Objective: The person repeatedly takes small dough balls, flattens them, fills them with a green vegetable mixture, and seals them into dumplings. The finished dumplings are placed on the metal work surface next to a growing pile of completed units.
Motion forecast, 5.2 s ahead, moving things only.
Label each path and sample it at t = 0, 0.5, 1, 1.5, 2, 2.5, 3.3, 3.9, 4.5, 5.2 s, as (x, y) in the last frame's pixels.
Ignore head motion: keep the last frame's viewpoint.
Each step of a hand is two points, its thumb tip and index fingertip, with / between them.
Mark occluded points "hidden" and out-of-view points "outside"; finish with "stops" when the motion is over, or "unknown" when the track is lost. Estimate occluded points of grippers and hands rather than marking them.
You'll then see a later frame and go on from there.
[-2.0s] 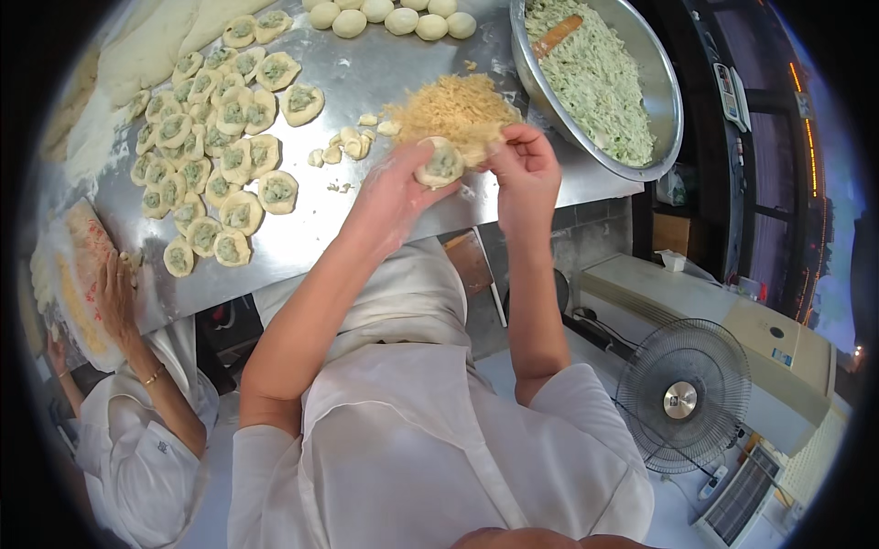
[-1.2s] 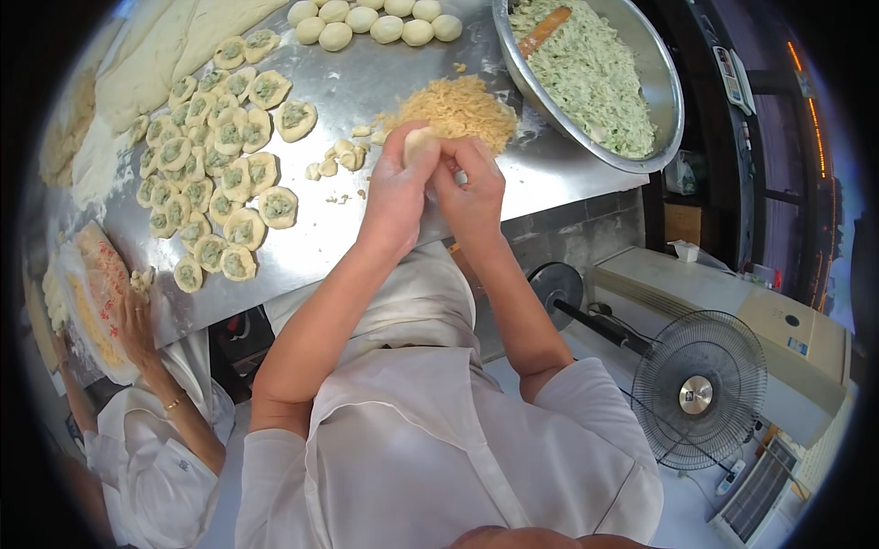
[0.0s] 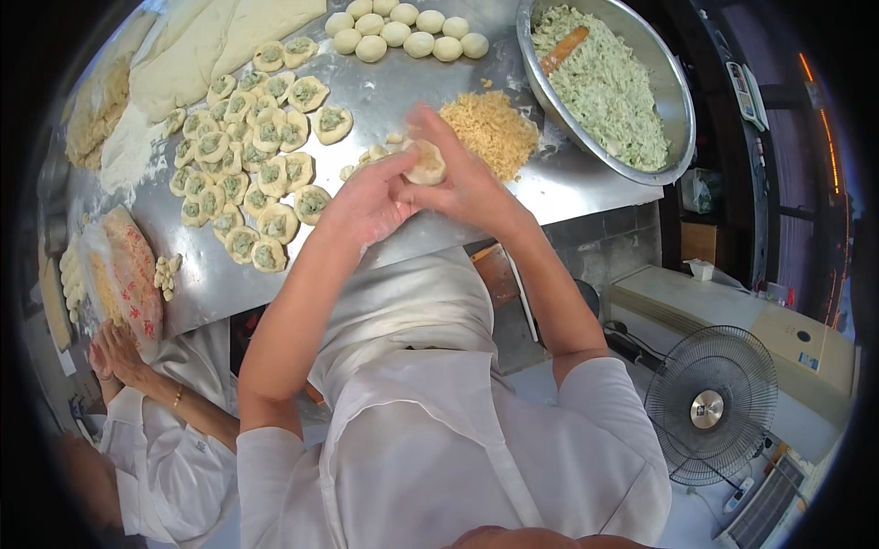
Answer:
filled dough dumpling: (423, 162) (413, 169) (391, 189) (384, 191) (380, 183) (380, 197) (396, 212) (392, 227) (372, 235) (354, 243)
left hand: (409, 146)/(429, 150) (423, 165)/(426, 166) (382, 180)/(402, 168) (402, 196)/(409, 193) (362, 182)/(387, 168) (339, 190)/(388, 175) (361, 208)/(406, 209) (356, 207)/(407, 216) (349, 209)/(387, 211) (333, 223)/(364, 204)
right hand: (409, 182)/(421, 111) (405, 189)/(404, 147) (382, 214)/(382, 146) (371, 210)/(364, 163) (367, 182)/(359, 150) (362, 176)/(350, 165) (371, 225)/(360, 194) (367, 219)/(352, 209) (369, 236)/(364, 208) (382, 160)/(388, 132)

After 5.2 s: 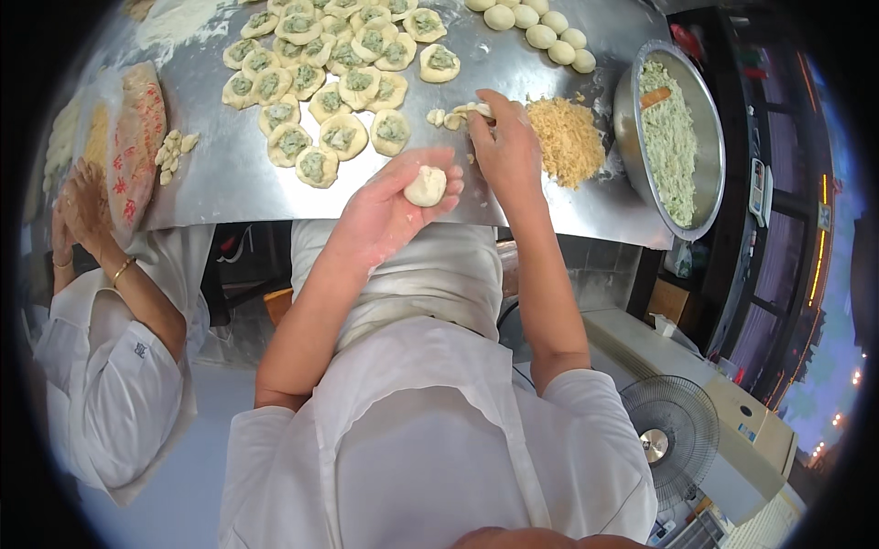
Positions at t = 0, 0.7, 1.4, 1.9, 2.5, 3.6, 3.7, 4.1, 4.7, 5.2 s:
filled dough dumpling: (424, 185) (448, 182) (447, 176) (446, 172) (518, 35) stops
filled dough dumpling: (439, 62) (439, 62) (439, 62) (439, 62) (439, 62) (465, 183) (479, 185) (491, 170) (512, 156) (498, 153)
left hand: (412, 156)/(446, 150) (431, 150)/(462, 157) (467, 192)/(476, 156) (397, 197)/(412, 187) (414, 193)/(430, 189) (475, 164)/(483, 162) (488, 167)/(497, 165) (511, 164)/(510, 153) (518, 133)/(529, 132) (513, 141)/(514, 131)
right hand: (471, 118)/(484, 95) (460, 144)/(457, 109) (494, 166)/(496, 147) (432, 188)/(447, 150) (509, 49)/(536, 32) (532, 160)/(549, 141) (551, 154)/(568, 140) (578, 151)/(579, 147) (536, 165)/(542, 152) (557, 143)/(567, 129)

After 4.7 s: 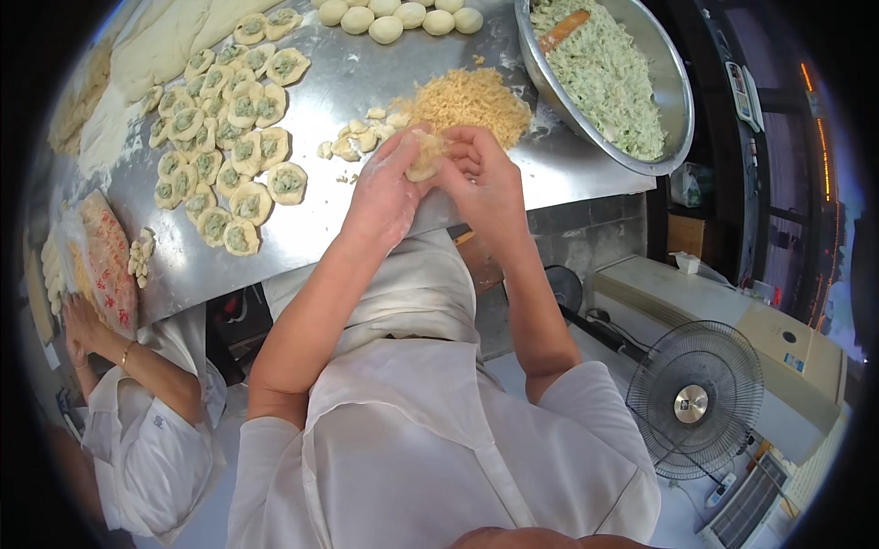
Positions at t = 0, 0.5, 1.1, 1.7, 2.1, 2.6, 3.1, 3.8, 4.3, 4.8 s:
filled dough dumpling: (423, 155) (409, 157) (416, 143) (395, 147) (395, 146) (403, 145) (393, 158) (365, 169) (353, 166) (370, 173)
left hand: (410, 132)/(429, 124) (408, 142)/(414, 129) (399, 124)/(423, 114) (382, 137)/(397, 123) (399, 143)/(407, 134) (385, 128)/(408, 129) (366, 147)/(392, 142) (348, 157)/(373, 145) (325, 166)/(353, 144) (332, 157)/(378, 151)
right hand: (440, 157)/(442, 141) (468, 121)/(474, 102) (428, 139)/(433, 126) (406, 173)/(420, 102) (380, 170)/(381, 122) (386, 175)/(405, 108) (375, 180)/(375, 119) (350, 190)/(345, 138) (336, 162)/(328, 145) (349, 152)/(341, 148)

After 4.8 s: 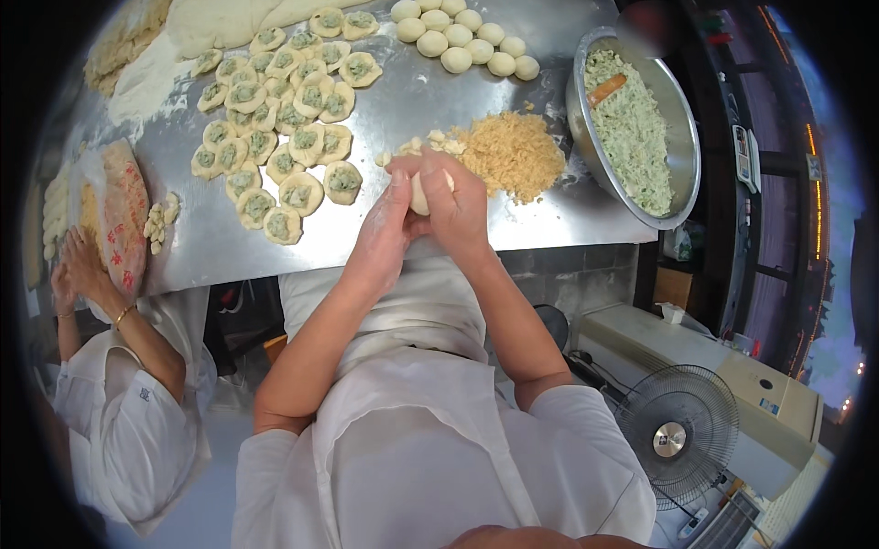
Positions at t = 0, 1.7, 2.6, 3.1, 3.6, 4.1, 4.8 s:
filled dough dumpling: (429, 191) (405, 208) (386, 228) (397, 213) (472, 120) (481, 74) (481, 74)
left hand: (397, 167)/(435, 171) (380, 181)/(423, 185) (376, 201)/(410, 201) (364, 224)/(369, 203) (376, 251)/(389, 241) (384, 250)/(396, 240) (364, 252)/(373, 247)
right hand: (416, 167)/(404, 161) (413, 167)/(383, 175) (415, 156)/(422, 131) (430, 209)/(434, 179) (458, 135)/(481, 108) (474, 107)/(492, 82) (357, 72)/(377, 54)

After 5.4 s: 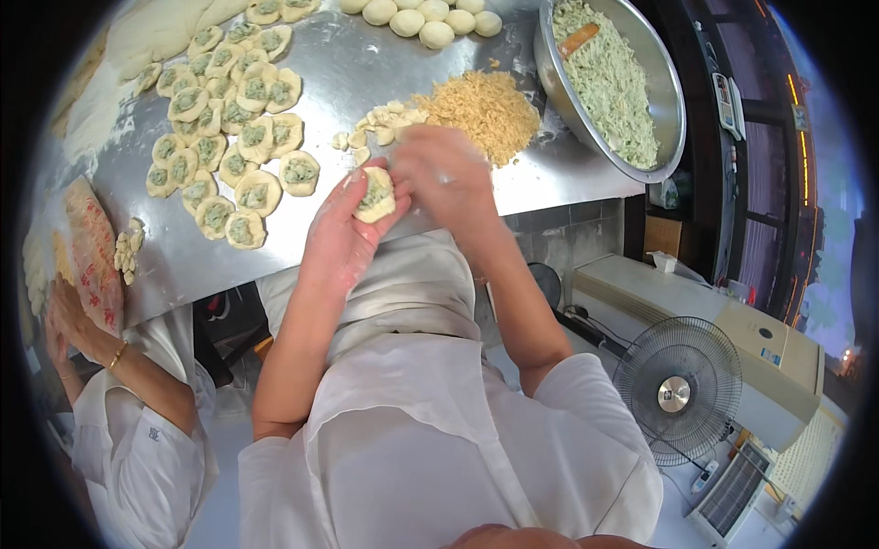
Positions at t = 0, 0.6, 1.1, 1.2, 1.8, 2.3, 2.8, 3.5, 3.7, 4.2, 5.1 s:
filled dough dumpling: (372, 194) (436, 162) (460, 138) (460, 144) (455, 139) (438, 140) (431, 145) (430, 153) (422, 162) (404, 171) (389, 169)
left hand: (357, 171)/(383, 165) (445, 151)/(449, 139) (466, 128)/(474, 125) (457, 126)/(454, 121) (465, 144)/(457, 121) (433, 129)/(437, 116) (427, 137)/(428, 123) (431, 152)/(437, 148) (403, 140)/(424, 145) (411, 166)/(415, 165) (377, 163)/(393, 155)
right hand: (407, 164)/(409, 144) (493, 145)/(503, 130) (477, 156)/(483, 137) (479, 160)/(491, 135) (464, 143)/(466, 116) (502, 141)/(513, 114) (485, 136)/(493, 112) (410, 171)/(417, 124) (397, 174)/(403, 114) (390, 189)/(395, 149) (371, 190)/(366, 137)

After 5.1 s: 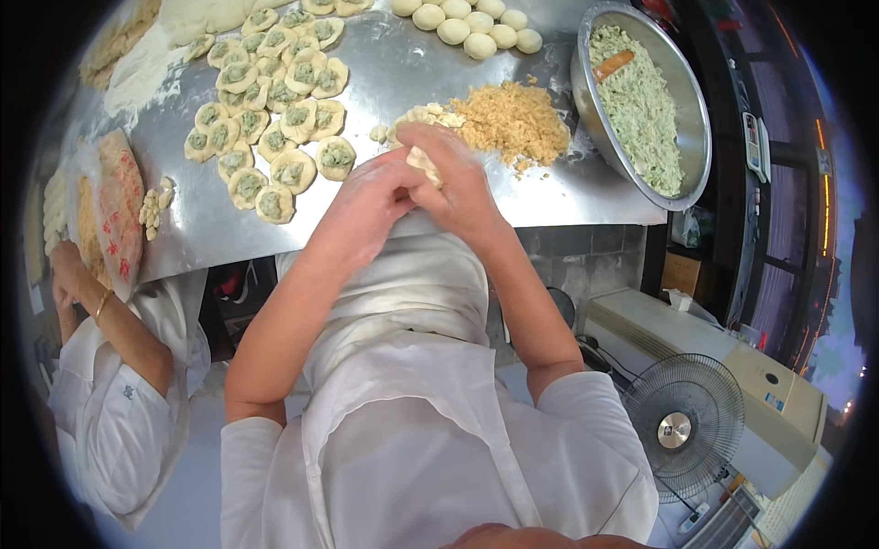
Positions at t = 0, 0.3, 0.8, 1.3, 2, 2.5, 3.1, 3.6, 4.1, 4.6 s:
filled dough dumpling: (423, 166) (413, 165) (415, 172) (410, 179) (420, 185) (416, 190) (408, 214) (373, 204) (396, 199) (505, 100)
small dough scrap: hidden hidden hidden hidden hidden hidden (419, 182) (407, 93) stops
left hand: (413, 158)/(427, 154) (386, 144)/(413, 145) (379, 159)/(414, 161) (370, 166)/(413, 166) (381, 161)/(425, 177) (381, 155)/(425, 162) (396, 175)/(426, 193) (391, 194)/(389, 172) (320, 207)/(315, 182) (344, 167)/(319, 138)
right hand: (403, 185)/(405, 133) (394, 159)/(394, 129) (395, 170)/(384, 141) (394, 169)/(386, 139) (405, 159)/(387, 149) (395, 161)/(374, 164) (407, 191)/(415, 178) (442, 130)/(445, 103) (414, 221)/(417, 176) (490, 108)/(515, 80)

